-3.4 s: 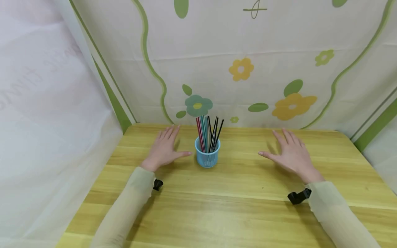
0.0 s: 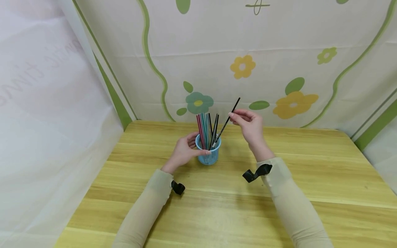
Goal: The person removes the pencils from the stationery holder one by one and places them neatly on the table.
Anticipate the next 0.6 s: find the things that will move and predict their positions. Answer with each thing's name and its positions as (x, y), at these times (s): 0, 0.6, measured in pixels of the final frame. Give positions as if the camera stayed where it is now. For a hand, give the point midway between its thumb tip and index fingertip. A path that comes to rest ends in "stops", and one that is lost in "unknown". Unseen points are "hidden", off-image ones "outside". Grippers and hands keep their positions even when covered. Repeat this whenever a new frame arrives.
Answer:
black pencil with eraser: (226, 122) (243, 115)
right hand: (232, 112) (250, 104)

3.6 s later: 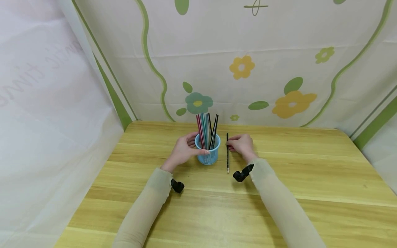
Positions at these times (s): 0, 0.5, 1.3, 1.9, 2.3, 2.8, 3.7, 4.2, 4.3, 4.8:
right hand: (228, 142) (228, 142) (230, 136) (230, 129) (228, 126) (219, 130) (215, 132) (215, 132) (215, 132) (216, 129)

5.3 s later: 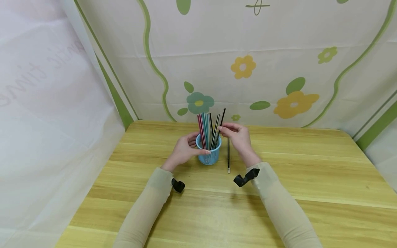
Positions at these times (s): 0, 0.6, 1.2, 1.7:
black pencil with eraser: (220, 131) (226, 122) (233, 116) (238, 116)
right hand: (221, 125) (227, 116) (235, 111) (242, 109)

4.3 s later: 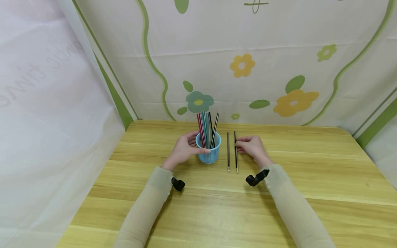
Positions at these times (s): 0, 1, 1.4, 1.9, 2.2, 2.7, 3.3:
right hand: (237, 143) (232, 144) (234, 143) (236, 143) (236, 143) (237, 142) (230, 128)

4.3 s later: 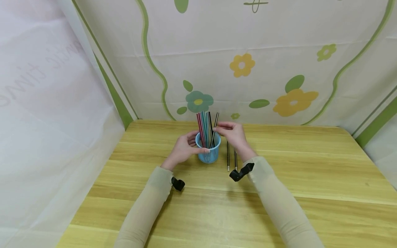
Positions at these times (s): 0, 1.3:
black pencil with eraser: (213, 134) (233, 113)
right hand: (215, 126) (238, 103)

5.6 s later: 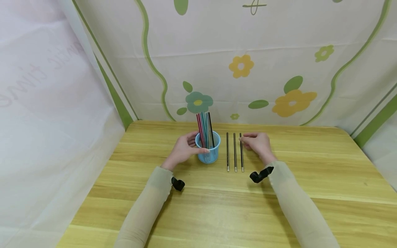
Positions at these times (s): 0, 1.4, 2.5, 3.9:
black pencil with eraser: (212, 133) (212, 133) (212, 133) (219, 123)
right hand: (243, 137) (211, 128) (211, 127) (220, 115)

